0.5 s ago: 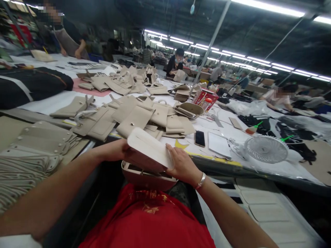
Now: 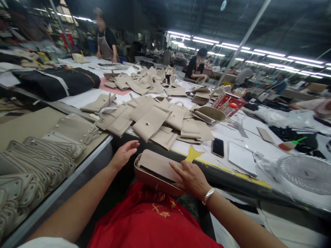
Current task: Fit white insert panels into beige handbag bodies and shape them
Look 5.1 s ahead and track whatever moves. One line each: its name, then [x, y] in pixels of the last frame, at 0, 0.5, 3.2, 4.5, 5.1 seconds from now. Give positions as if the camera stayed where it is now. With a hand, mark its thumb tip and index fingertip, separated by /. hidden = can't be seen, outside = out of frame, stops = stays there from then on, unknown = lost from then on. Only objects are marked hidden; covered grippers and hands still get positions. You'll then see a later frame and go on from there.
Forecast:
white insert panel: [159, 166] [156, 173] [159, 173] [164, 173] [165, 174]
left hand: [138, 150]/[139, 142] [149, 164]/[151, 157] [140, 161]/[135, 165] stops
right hand: [175, 183]/[171, 162] [168, 188]/[165, 171] [179, 183]/[179, 189] [188, 180]/[191, 190] [190, 185]/[191, 189]

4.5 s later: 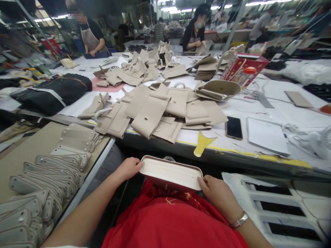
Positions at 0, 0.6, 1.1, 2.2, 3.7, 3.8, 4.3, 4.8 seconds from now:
white insert panel: [171, 172] [171, 173] [171, 173] [163, 172] [169, 170] [169, 169] [173, 177] [174, 179]
beige handbag body: [170, 183] [171, 183] [171, 179] [165, 177] [168, 173] [169, 172] [173, 182] [174, 184]
left hand: [145, 162]/[139, 171] [144, 161]/[140, 170] [146, 161]/[141, 166] [191, 195]/[195, 188] [147, 160]/[140, 164] [147, 160]/[140, 165] [183, 167]/[185, 166] [180, 170]/[184, 173]
right hand: [199, 177]/[204, 187] [203, 181]/[204, 185] [200, 178]/[203, 186] [205, 174]/[203, 184] [195, 174]/[202, 181] [197, 174]/[203, 181] [194, 170]/[193, 170] [193, 174]/[196, 176]

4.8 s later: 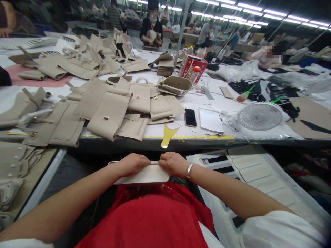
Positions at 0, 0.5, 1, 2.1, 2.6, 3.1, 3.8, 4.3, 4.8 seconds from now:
white insert panel: [143, 176] [142, 173] [134, 172] [134, 171] [135, 169] [135, 167] [135, 164] [134, 169] [134, 168]
beige handbag body: [143, 180] [141, 177] [134, 176] [135, 178] [136, 177] [136, 175] [134, 171] [134, 174] [134, 175]
left hand: [148, 165]/[152, 166] [142, 165]/[151, 163] [121, 165]/[131, 164] [140, 187]/[144, 184] [143, 181]/[144, 181] [141, 178]/[140, 178] [141, 173]/[139, 177] [129, 175]/[129, 178] [107, 175]/[109, 179]
right hand: [160, 165]/[163, 166] [150, 163]/[155, 159] [131, 163]/[138, 159] [159, 186]/[157, 186] [158, 181]/[157, 182] [158, 178]/[163, 190] [145, 174]/[139, 184] [133, 175]/[127, 185] [117, 176]/[112, 188]

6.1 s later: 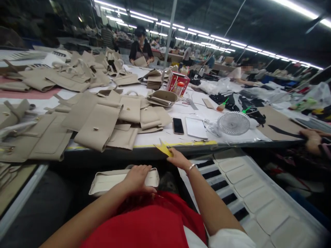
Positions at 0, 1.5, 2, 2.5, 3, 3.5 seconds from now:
white insert panel: [120, 181] [132, 183] [130, 183] [128, 181] [123, 181] [120, 180]
beige handbag body: [122, 187] [132, 189] [130, 188] [127, 187] [122, 187] [123, 186]
yellow plastic scraper: [164, 149] [163, 178] [161, 177] [160, 175] [143, 171] [168, 167]
left hand: [154, 191]/[152, 166] [153, 164]/[149, 174] [149, 165]/[149, 173] [146, 165]/[146, 173] [129, 168]/[132, 169] [148, 194]/[149, 167]
right hand: [166, 157]/[167, 151] [152, 165]/[157, 167] [149, 165]/[154, 167] [146, 164]/[151, 166] [128, 166]/[134, 166] [161, 157]/[165, 159]

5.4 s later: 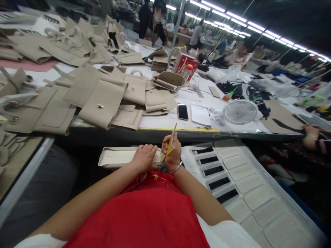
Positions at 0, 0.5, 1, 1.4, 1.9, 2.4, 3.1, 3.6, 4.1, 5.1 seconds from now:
white insert panel: [128, 158] [128, 156] [132, 156] [133, 155] [130, 153] [132, 152] [134, 151] [131, 155] [123, 155] [129, 155]
beige handbag body: [129, 163] [130, 160] [132, 162] [133, 159] [131, 154] [133, 153] [134, 153] [131, 159] [122, 165] [130, 161]
yellow plastic scraper: hidden [174, 136] [141, 141] [119, 145] [119, 141] [123, 145] [126, 145] [134, 150] [139, 162] [99, 177]
left hand: [160, 167]/[157, 149] [158, 168]/[157, 147] [111, 147]/[110, 136] [90, 147]/[109, 144] [95, 144]/[109, 145] [101, 145]/[112, 146] [104, 146]/[111, 144] [98, 144]/[109, 143] [98, 150]/[105, 146] [83, 150]/[104, 144]

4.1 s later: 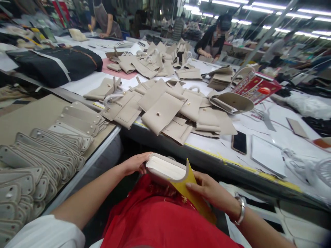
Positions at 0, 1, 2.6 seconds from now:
white insert panel: [168, 169] [175, 173] [181, 174]
beige handbag body: [165, 179] [175, 180] [180, 182]
yellow plastic scraper: [190, 189] [146, 179] [151, 178]
left hand: [152, 155]/[155, 153] [142, 151]/[155, 151] [164, 150]/[161, 156]
right hand: [187, 184]/[182, 180] [148, 173]/[147, 180] [157, 172]/[152, 176]

